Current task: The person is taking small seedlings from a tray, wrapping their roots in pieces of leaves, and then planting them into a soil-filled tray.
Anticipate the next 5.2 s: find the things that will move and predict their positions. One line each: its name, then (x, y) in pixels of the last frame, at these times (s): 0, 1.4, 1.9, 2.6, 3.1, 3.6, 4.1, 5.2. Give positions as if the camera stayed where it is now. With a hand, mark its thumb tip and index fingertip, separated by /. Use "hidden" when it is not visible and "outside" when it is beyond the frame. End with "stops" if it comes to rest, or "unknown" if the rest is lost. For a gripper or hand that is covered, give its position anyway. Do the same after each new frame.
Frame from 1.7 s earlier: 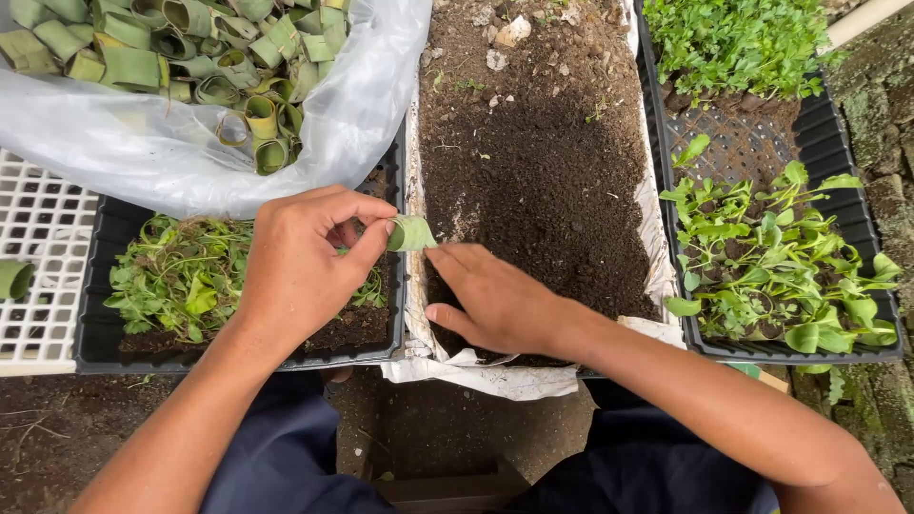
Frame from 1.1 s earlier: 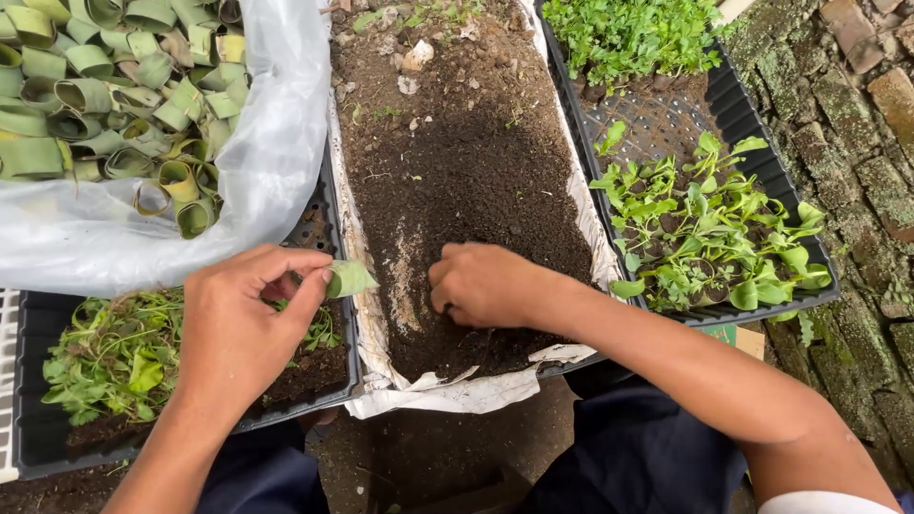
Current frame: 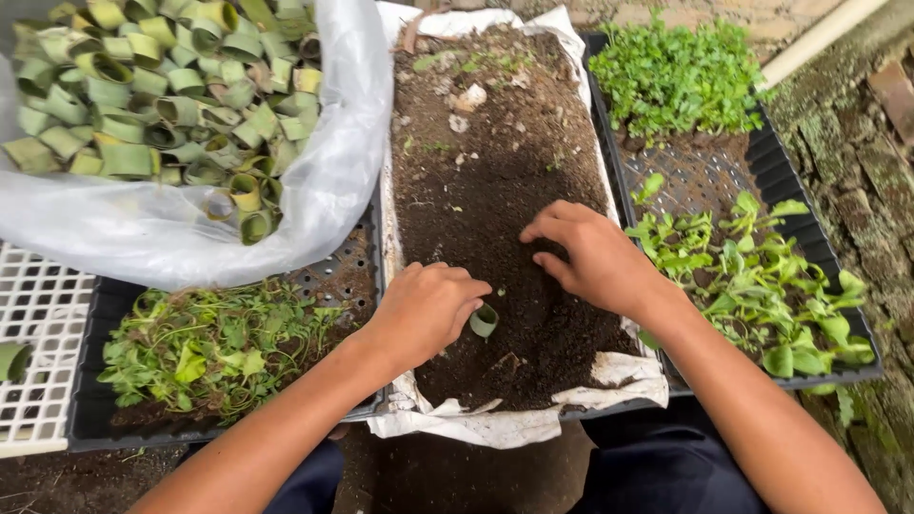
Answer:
rolled green leaf pot: (483, 321) (456, 294) (460, 293) hidden hidden (456, 318) stops
left hand: (476, 301)/(484, 296) (433, 289)/(439, 304) (438, 289)/(438, 310) (466, 309)/(451, 303) (440, 324)/(457, 320) (134, 305)/(150, 293) (194, 314)/(174, 310) (75, 258)/(83, 261)
right hand: (539, 255)/(527, 243) (461, 315)/(456, 296) (466, 309)/(455, 281) (475, 304)/(456, 286) (469, 319)/(467, 321) (492, 306)/(486, 287) (491, 311)/(486, 298) (485, 323)/(478, 305)

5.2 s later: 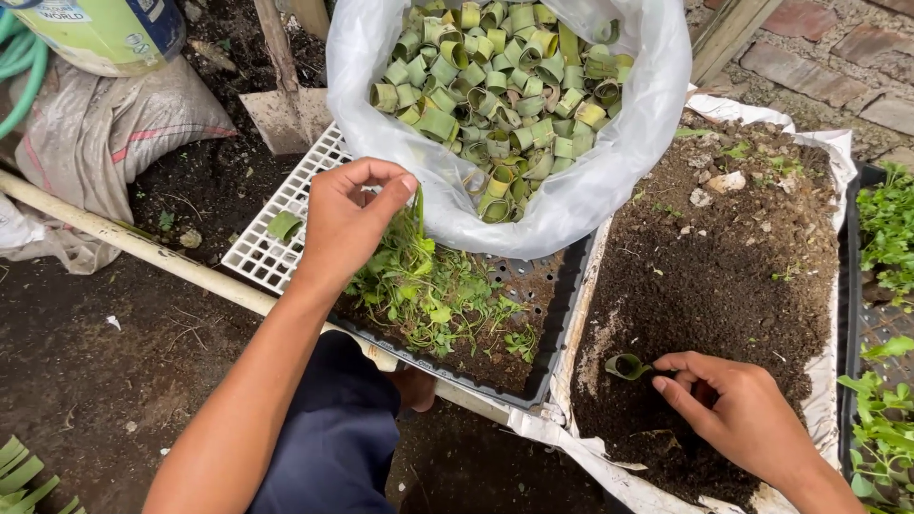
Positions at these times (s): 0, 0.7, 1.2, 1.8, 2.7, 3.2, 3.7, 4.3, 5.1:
long-leaved seedling: (416, 221) (381, 213) (428, 219) (375, 223) stops
small broad-leaved seedling: hidden hidden hidden hidden (596, 289) (695, 340) (658, 362) (644, 361) (641, 360)
left hand: (413, 181)/(416, 185) (435, 170)/(437, 139) (452, 221)/(457, 208) (462, 316)/(434, 314) (598, 313)/(609, 307) (692, 335)/(721, 333) (643, 360)/(662, 360) (632, 361)/(649, 360) (628, 369)/(642, 362)
right hand: (660, 387)/(654, 367) (649, 388)/(642, 364) (649, 391)/(640, 369) (651, 393)/(642, 372) (606, 360)/(593, 315) (703, 363)/(683, 347) (720, 382)/(736, 334) (701, 403)/(707, 354) (682, 404)/(671, 373)

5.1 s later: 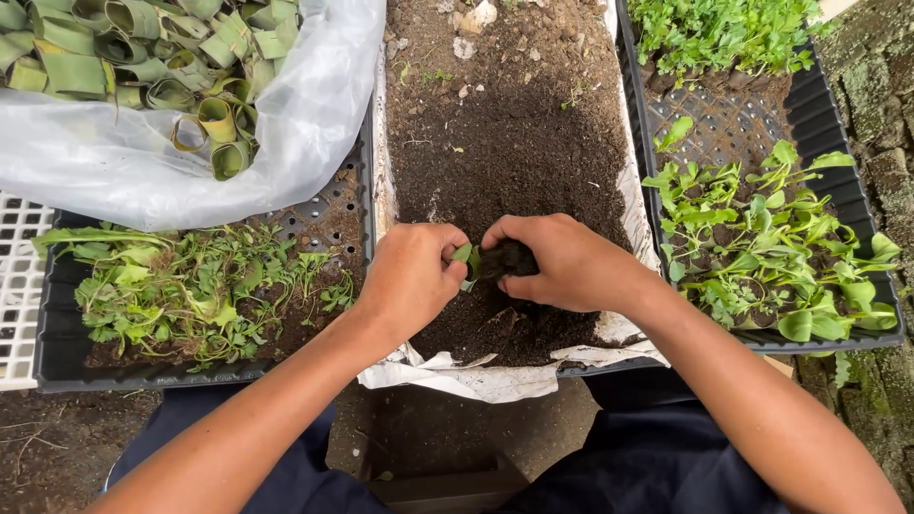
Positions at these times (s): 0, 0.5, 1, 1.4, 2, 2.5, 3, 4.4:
rolled green leaf pot: (474, 268) hidden hidden hidden hidden (459, 263) (455, 226) (487, 219)
small broad-leaved seedling: (464, 254) (449, 252) (453, 253) (453, 252) (446, 257) (438, 249) (441, 204) (477, 199)
left hand: (453, 270)/(467, 255) (447, 272)/(454, 226) (449, 268)/(455, 220) (450, 269)/(458, 220) (447, 269)/(451, 216) (417, 273)/(415, 226) (459, 241)/(451, 209) (485, 247)/(485, 197)
right hand: (503, 284)/(490, 255) (491, 273)/(469, 231) (497, 286)/(468, 282) (495, 289)/(475, 291) (473, 294)/(470, 260) (466, 280)/(457, 252) (516, 256)/(515, 212) (511, 217)/(494, 172)

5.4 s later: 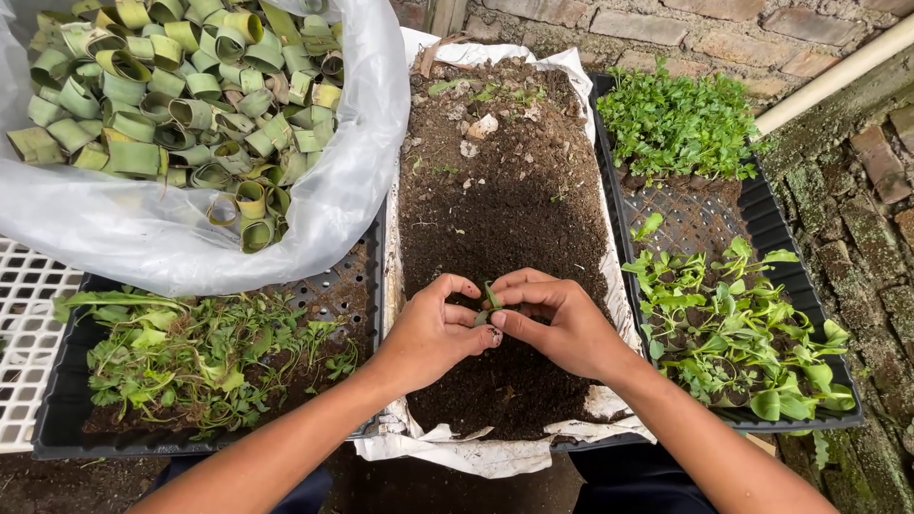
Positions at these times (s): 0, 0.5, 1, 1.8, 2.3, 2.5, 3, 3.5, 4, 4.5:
rolled green leaf pot: (488, 318) (490, 331) (498, 331) (483, 322) (476, 312) (486, 310) (697, 199) hidden hidden hidden
small broad-leaved seedling: (490, 298) (493, 299) (495, 294) (480, 295) (477, 290) (480, 285) (705, 169) hidden hidden hidden
left hand: (500, 336)/(482, 300) (496, 337)/(494, 324) (498, 324)/(499, 321) (481, 324)/(485, 304) (480, 318)/(480, 294) (472, 310)/(467, 286) (462, 322)/(461, 291) (452, 328)/(449, 298) (492, 326)/(508, 289) (393, 303)/(409, 286)
right hand: (496, 317)/(482, 306) (498, 311)/(489, 317) (498, 306)/(491, 314) (487, 327)/(482, 308) (487, 313)/(480, 299) (488, 331)/(479, 290) (694, 217)/(695, 198) (766, 274)/(762, 246) (734, 204)/(727, 195) (519, 332)/(525, 321)

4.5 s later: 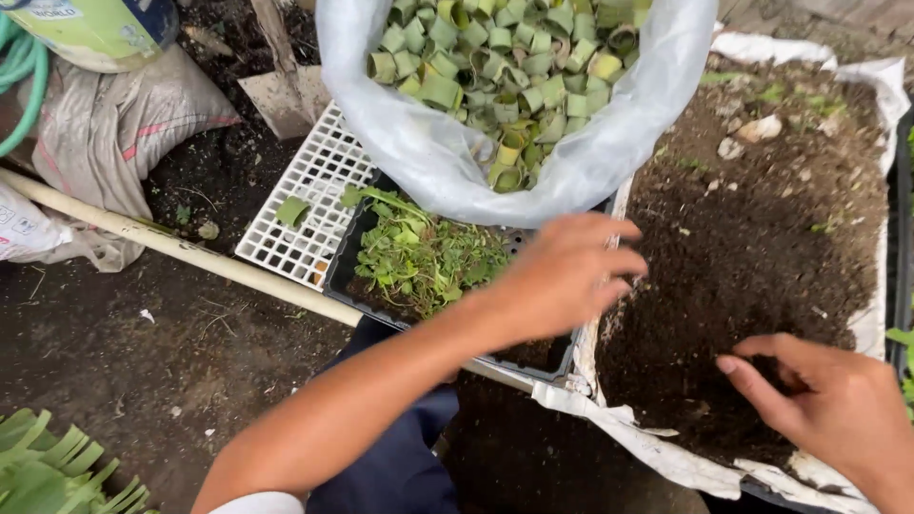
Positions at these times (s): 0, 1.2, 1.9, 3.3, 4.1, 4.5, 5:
bunch of small lobed-leaf seedlings: hidden hidden (427, 186) (614, 193) hidden hidden (504, 218)
left hand: (621, 289)/(639, 278) (443, 328)/(433, 324) (429, 195)/(435, 198) (473, 252)/(488, 232) (432, 207)/(424, 164) (523, 285)/(510, 284) (505, 246)/(508, 244)
right hand: (730, 367)/(738, 357) (721, 377)/(711, 350) (717, 376)/(706, 355) (579, 216)/(575, 211) (524, 285)/(520, 279) (545, 262)/(540, 258) (569, 279)/(567, 278)

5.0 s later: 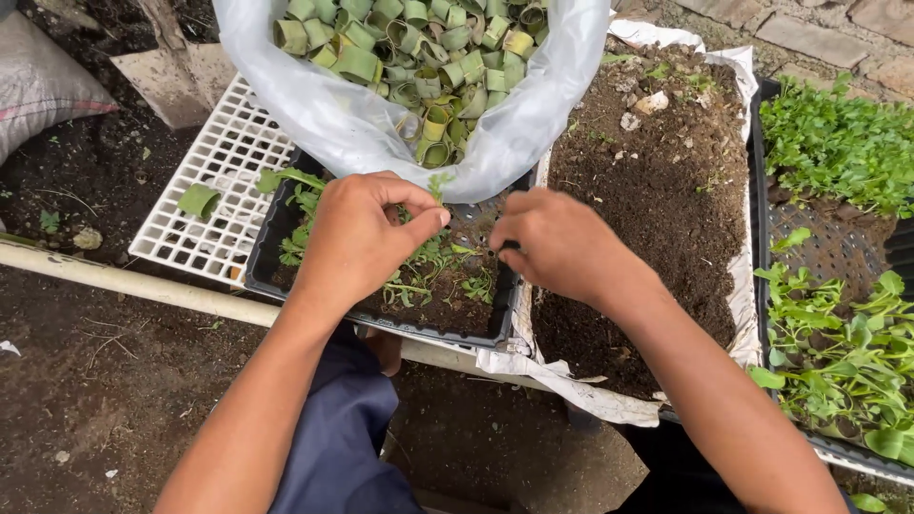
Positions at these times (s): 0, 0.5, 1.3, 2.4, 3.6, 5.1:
bunch of small lobed-leaf seedlings: (437, 190) (421, 180) (518, 179) (377, 165) (415, 166) (533, 204)
left hand: (441, 218)/(443, 216) (405, 203)/(413, 202) (516, 202)/(521, 196) (384, 179)/(388, 173) (418, 185)/(420, 180) (548, 231)/(520, 154)
right hand: (502, 249)/(500, 249) (478, 267)/(479, 267) (536, 202)/(539, 169) (434, 283)/(433, 277) (475, 252)/(459, 246) (565, 220)/(559, 204)

